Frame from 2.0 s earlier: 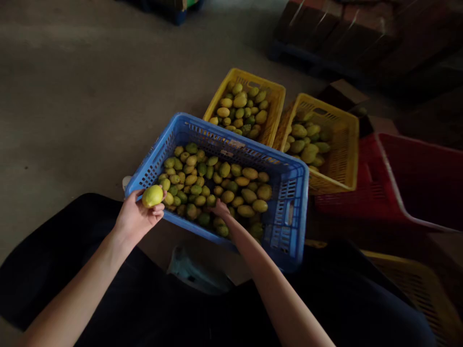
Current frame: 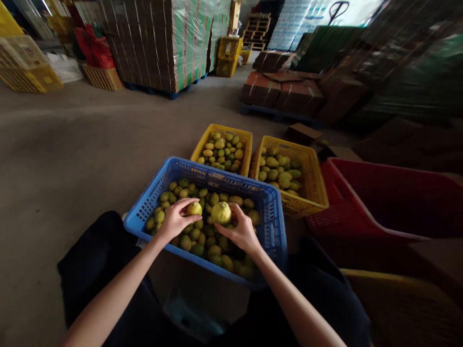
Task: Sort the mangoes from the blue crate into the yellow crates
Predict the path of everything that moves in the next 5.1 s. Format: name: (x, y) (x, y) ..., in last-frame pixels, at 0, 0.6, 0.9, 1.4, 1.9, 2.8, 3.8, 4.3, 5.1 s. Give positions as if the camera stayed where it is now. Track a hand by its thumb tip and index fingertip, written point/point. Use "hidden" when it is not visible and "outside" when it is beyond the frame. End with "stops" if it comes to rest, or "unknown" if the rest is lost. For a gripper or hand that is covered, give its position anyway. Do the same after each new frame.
small yellow-green mango: (194, 209) (203, 222) (203, 222) (194, 219) (197, 218) (204, 211) (198, 212) (196, 214) (197, 207)
large wrinkled yellow-green mango: (221, 213) (220, 219) (220, 219) (213, 226) (215, 220) (224, 214) (218, 210) (215, 218) (214, 216)
left hand: (202, 218)/(201, 202) (209, 230)/(211, 213) (209, 230)/(211, 214) (195, 206)/(197, 214) (197, 208)/(199, 211) (202, 220)/(201, 203) (194, 207)/(196, 207) (196, 209)/(200, 204) (191, 203)/(194, 205)
right hand: (215, 225)/(222, 207) (219, 226)/(218, 207) (218, 226)/(219, 208) (215, 214)/(207, 231) (212, 219)/(215, 215) (217, 226)/(228, 206) (229, 212)/(224, 206) (216, 224)/(214, 212) (225, 222)/(219, 211)

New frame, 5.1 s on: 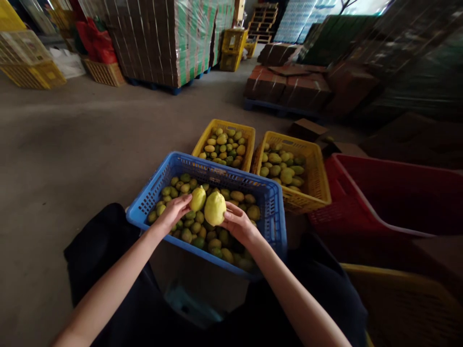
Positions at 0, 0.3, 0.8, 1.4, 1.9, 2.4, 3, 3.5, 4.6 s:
small yellow-green mango: (198, 200) (199, 201) (200, 201) (199, 201) (201, 204) (198, 203) (199, 211) (194, 211) (191, 233)
large wrinkled yellow-green mango: (215, 208) (217, 206) (218, 208) (217, 205) (218, 206) (215, 207) (215, 217) (210, 216) (209, 228)
left hand: (192, 195)/(195, 198) (193, 196)/(194, 197) (195, 199)/(195, 199) (196, 201)/(198, 200) (196, 201)/(195, 200) (193, 199)/(196, 200) (204, 211)/(202, 204) (193, 200)/(200, 201) (192, 205)/(205, 210)
right hand: (225, 213)/(219, 204) (224, 209)/(220, 205) (225, 210)/(218, 204) (226, 206)/(221, 203) (227, 207)/(224, 204) (227, 207)/(224, 205) (215, 218)/(210, 213) (217, 216)/(212, 209) (211, 211)/(206, 218)

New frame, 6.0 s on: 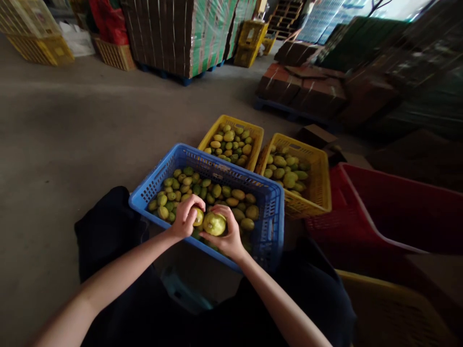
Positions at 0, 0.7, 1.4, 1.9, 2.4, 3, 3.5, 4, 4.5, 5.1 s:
small yellow-green mango: (198, 217) (200, 217) (201, 214) (195, 211) (191, 204) (192, 205) (194, 204) (187, 205) (185, 208) (194, 209)
large wrinkled yellow-green mango: (215, 224) (217, 224) (220, 215) (222, 215) (225, 213) (229, 213) (225, 213) (225, 213) (229, 216) (226, 218)
left hand: (196, 209)/(203, 211) (209, 215)/(209, 216) (199, 199)/(205, 204) (199, 199)/(204, 198) (188, 199)/(193, 194) (188, 200)/(193, 197) (192, 196)/(198, 196) (186, 198)/(191, 197) (185, 201)/(191, 200) (193, 201)/(200, 201)
right hand: (200, 235)/(211, 213) (204, 227)/(211, 215) (210, 214)/(215, 209) (218, 207)/(220, 206) (231, 201)/(227, 202) (236, 201)/(229, 204) (230, 202)/(228, 202) (229, 201)/(223, 202) (236, 202)/(230, 205) (230, 204)/(225, 208)

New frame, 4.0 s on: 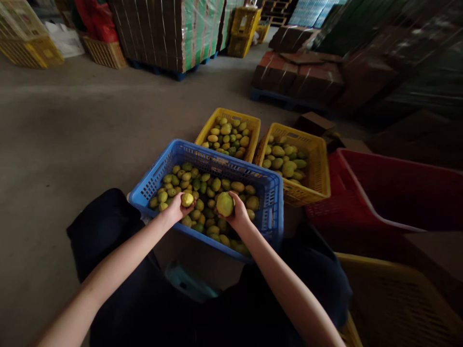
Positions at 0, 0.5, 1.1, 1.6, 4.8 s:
small yellow-green mango: (187, 200) (186, 203) (194, 203) (200, 199) hidden
left hand: (185, 193)/(190, 191) (185, 196)/(190, 194) (193, 195)/(199, 195) (198, 192)/(203, 190) (199, 221)/(198, 215)

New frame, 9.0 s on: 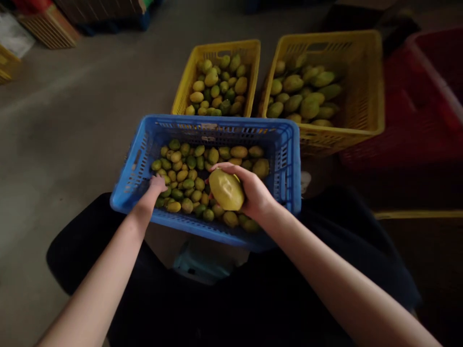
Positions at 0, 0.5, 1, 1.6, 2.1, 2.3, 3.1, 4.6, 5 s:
large dull yellow mango: (226, 190) (241, 187) (224, 188) (207, 209) (212, 195) (209, 199) (214, 199) (206, 200) (210, 201)
bright yellow-green mango: hidden hidden (173, 182) (179, 189) (182, 197) (182, 202) (184, 200) (188, 212) (186, 209)
left hand: (169, 190)/(163, 178) (172, 198)/(165, 190) (169, 170)/(185, 183) (176, 178)/(191, 187) (186, 213)/(187, 189) (187, 217)/(189, 192) (180, 189)/(188, 192) (191, 228)/(194, 205) (184, 217)/(185, 193)
right hand: (225, 167)/(215, 167) (237, 167)/(234, 170) (219, 172)/(219, 170) (205, 191)/(200, 190) (217, 176)/(208, 176) (215, 179)/(204, 179) (216, 177)/(208, 183) (206, 180)/(202, 186) (211, 172)/(205, 185)

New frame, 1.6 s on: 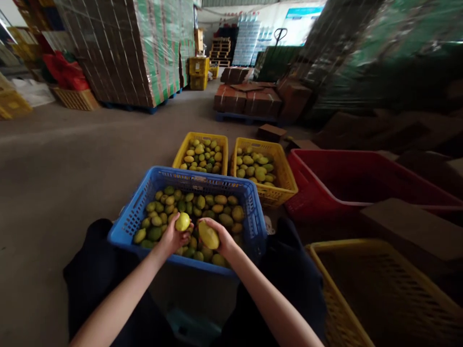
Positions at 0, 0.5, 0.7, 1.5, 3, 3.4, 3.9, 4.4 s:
large dull yellow mango: (208, 235) (212, 223) (211, 225) (211, 229) stops
bright yellow-green mango: (182, 222) (192, 223) (191, 227) (190, 228) (196, 235) (195, 232) (179, 230) (179, 226)
left hand: (181, 212)/(191, 221) (196, 235)/(195, 217) (196, 238)/(197, 220) (188, 218)/(192, 223) (199, 247)/(201, 229) (195, 237)/(193, 221) (178, 217)/(187, 220) (174, 215)/(182, 212)
right hand: (207, 220)/(202, 221) (215, 209)/(209, 209) (214, 211)/(206, 211) (212, 213)/(207, 216) (210, 211)/(205, 216) (212, 206)/(207, 216) (213, 208)/(205, 216) (213, 216)/(207, 218)

